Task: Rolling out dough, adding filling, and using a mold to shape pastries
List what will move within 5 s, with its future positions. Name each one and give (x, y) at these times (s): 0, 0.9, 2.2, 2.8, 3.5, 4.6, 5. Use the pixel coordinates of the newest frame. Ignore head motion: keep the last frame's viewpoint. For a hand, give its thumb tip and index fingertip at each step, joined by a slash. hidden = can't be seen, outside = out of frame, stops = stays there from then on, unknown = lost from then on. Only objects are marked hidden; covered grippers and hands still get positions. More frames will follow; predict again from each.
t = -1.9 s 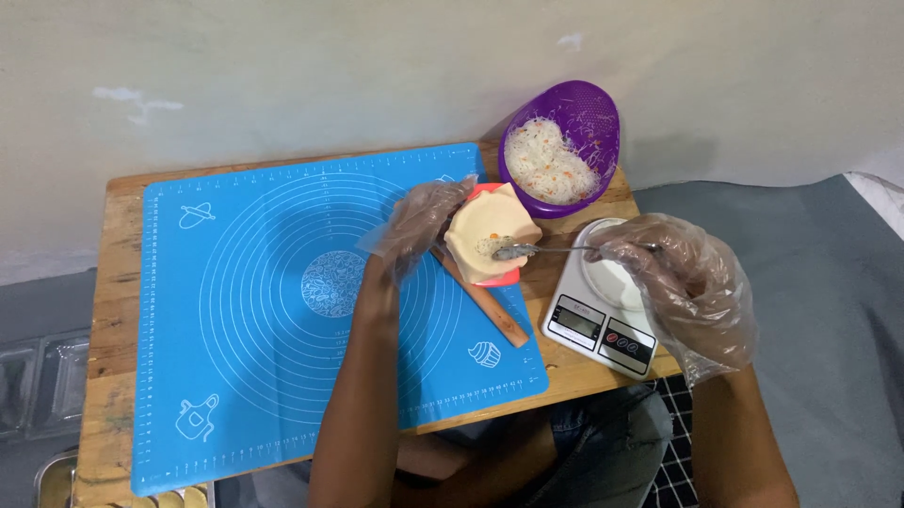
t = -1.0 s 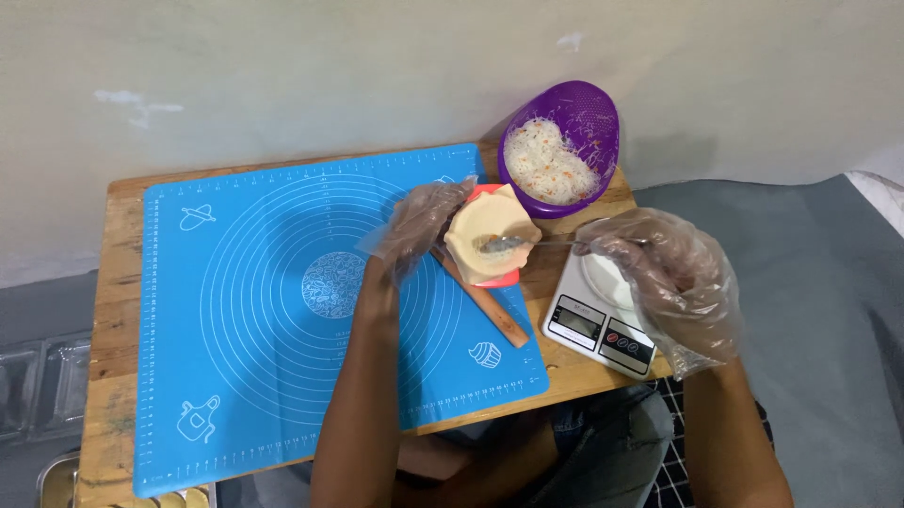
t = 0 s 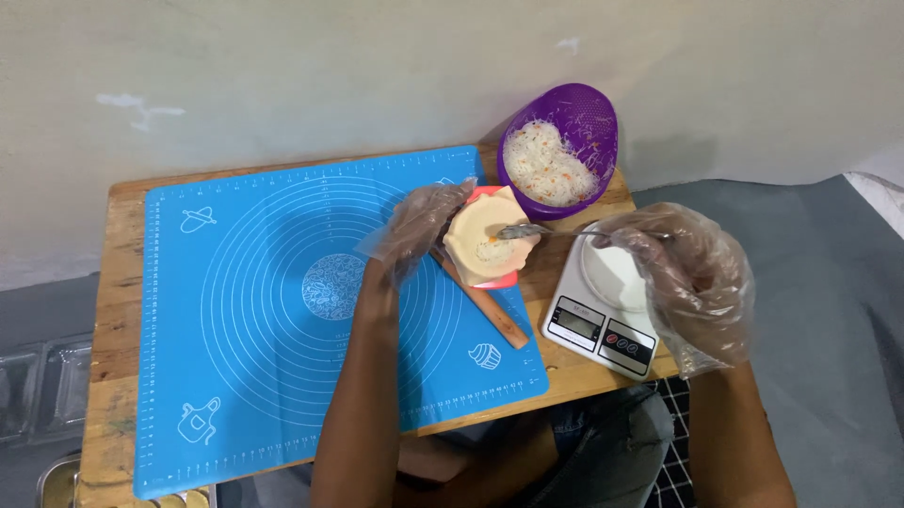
metal spoon: (551, 231) (545, 233) (586, 186) stops
red pastry mold: (490, 238) (489, 240) (541, 230) (578, 320) (605, 377) (551, 433) (508, 457)
pale dough piece: (490, 234) (490, 236) (538, 227) (577, 318) (607, 378) (541, 437) (492, 479)
left hand: (475, 183)/(458, 217) (475, 185)/(475, 203) (510, 180)/(504, 197) (524, 280)/(514, 281) (598, 409)/(615, 372) (454, 414)/(473, 387) (458, 463)/(500, 451)
right hand: (626, 237)/(618, 251) (613, 243)/(597, 242) (668, 242)/(660, 234) (628, 377)/(626, 380) (599, 390)/(599, 369) (538, 460)/(573, 429) (504, 475)/(515, 443)

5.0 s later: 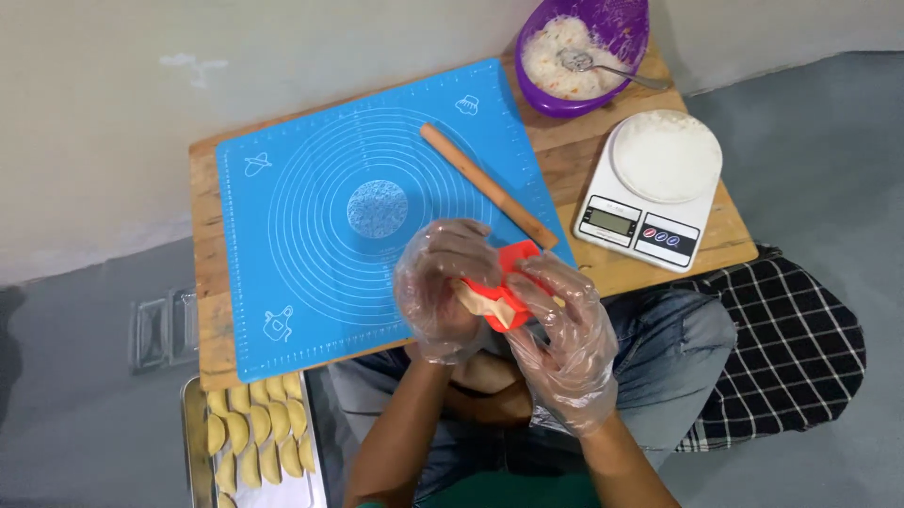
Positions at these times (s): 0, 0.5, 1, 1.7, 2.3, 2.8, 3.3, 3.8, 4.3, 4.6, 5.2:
red pastry mold: (501, 285) (484, 290) (488, 291) (500, 304) (484, 291) (494, 287) (488, 286) (483, 278) (485, 273) (509, 254) (490, 279)
pale dough piece: (487, 303) (473, 303) (482, 296) (492, 298) (485, 290) (497, 296) (492, 293) (485, 284) (486, 279) (508, 251) (496, 278)
left hand: (442, 270)/(490, 275) (379, 275)/(470, 282) (405, 267)/(458, 258) (460, 281)/(479, 250) (458, 256)/(419, 245) (441, 248)/(451, 236) (438, 250)/(468, 255) (431, 252)/(453, 248) (471, 252)/(465, 242) (433, 243)/(456, 204) (489, 298)/(476, 257)
right hand: (507, 313)/(514, 281) (488, 317)/(503, 282) (492, 313)/(510, 272) (487, 315)/(511, 279) (486, 309)/(493, 268) (485, 311)/(502, 270) (489, 316)/(503, 274) (471, 308)/(501, 259) (471, 302)/(498, 262) (517, 285)/(541, 245) (516, 283)/(509, 253)

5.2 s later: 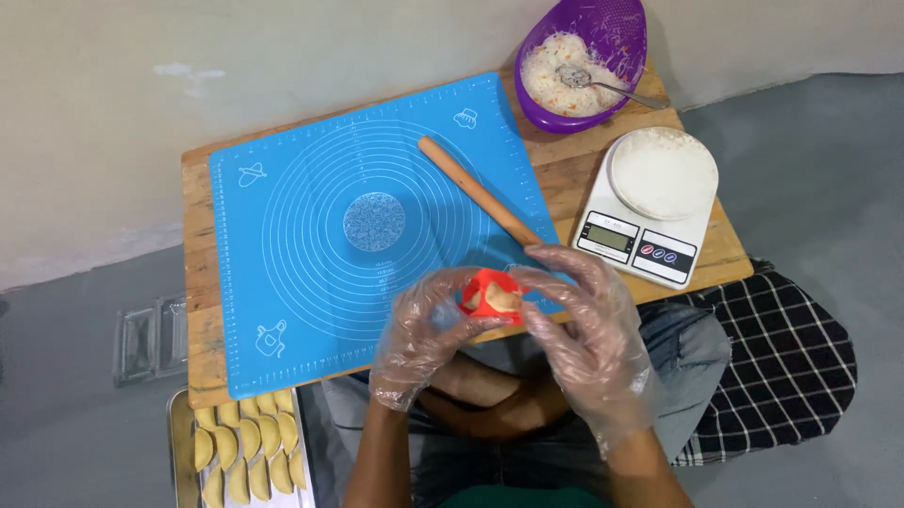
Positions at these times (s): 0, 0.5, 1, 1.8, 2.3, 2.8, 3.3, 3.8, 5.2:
red pastry mold: (493, 298) (492, 308) (485, 312) (484, 276) (443, 265) (411, 266) (401, 269) stops
pale dough piece: (500, 298) (514, 311) (521, 327) (508, 325) (537, 318) (610, 320) hidden hidden hidden
black checkered cloth: (777, 360) (777, 360) (777, 360) (777, 360) (777, 360) (777, 360) (777, 360) (789, 365) (813, 345)
left hand: (493, 318)/(480, 276) (485, 325)/(478, 292) (478, 318)/(487, 292) (462, 261)/(482, 279) (430, 253)/(450, 254) (409, 248)/(402, 248) (593, 350)/(579, 334) (748, 481)/(729, 457) (853, 408)/(869, 394)
right hand: (523, 306)/(515, 276) (520, 301)/(526, 299) (525, 325)/(517, 303) (509, 332)/(509, 306) (548, 326)/(553, 290) (622, 338)/(627, 319) (773, 451)/(792, 454) (718, 443)/(719, 467) (747, 401)/(757, 402)

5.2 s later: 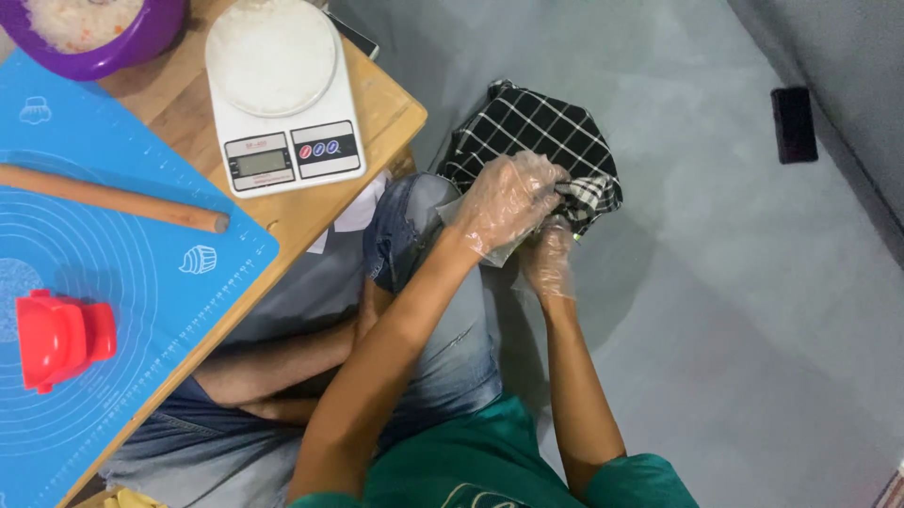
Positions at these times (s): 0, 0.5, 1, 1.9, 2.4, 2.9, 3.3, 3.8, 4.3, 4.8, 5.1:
red pastry mold: (62, 339) (62, 339) (62, 339) (32, 338) (29, 347) (37, 350) (75, 337) stops
black checkered cloth: (537, 148) (530, 188) (527, 184) (527, 184) (527, 184) (527, 184) (527, 184) (541, 181) (532, 172) (541, 133) (534, 134)
left hand: (557, 197)/(561, 176) (527, 294)/(523, 298) (134, 336)/(106, 312) (4, 391)/outside outside outside (313, 357)/(317, 369) (562, 312)/(553, 308) (556, 286)/(552, 281) (575, 180)/(578, 164) (557, 177)/(560, 166)
right hand: (523, 228)/(532, 224) (579, 281)/(585, 275) (561, 271)/(571, 269) (59, 325)/(50, 315) outside (58, 332)/(61, 333) (454, 254)/(441, 254) (630, 263)/(624, 257) (628, 261)/(619, 256) (548, 231)/(552, 228) (542, 219)/(549, 212)

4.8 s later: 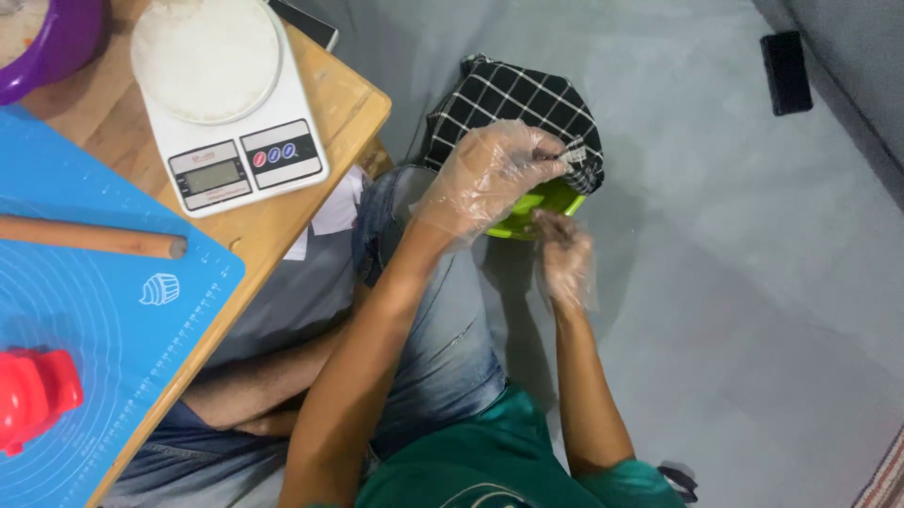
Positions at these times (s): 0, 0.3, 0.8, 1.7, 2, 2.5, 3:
red pastry mold: (34, 397) (34, 397) (34, 397) outside outside outside outside
black checkered cloth: (520, 116) (513, 117) (503, 166) stops
left hand: (561, 167)/(563, 148) (541, 165)/(543, 152) (534, 309)/(542, 292) outside outside outside outside
right hand: (537, 219)/(541, 215) (530, 204)/(538, 196) (601, 250)/(601, 241) outside outside outside outside

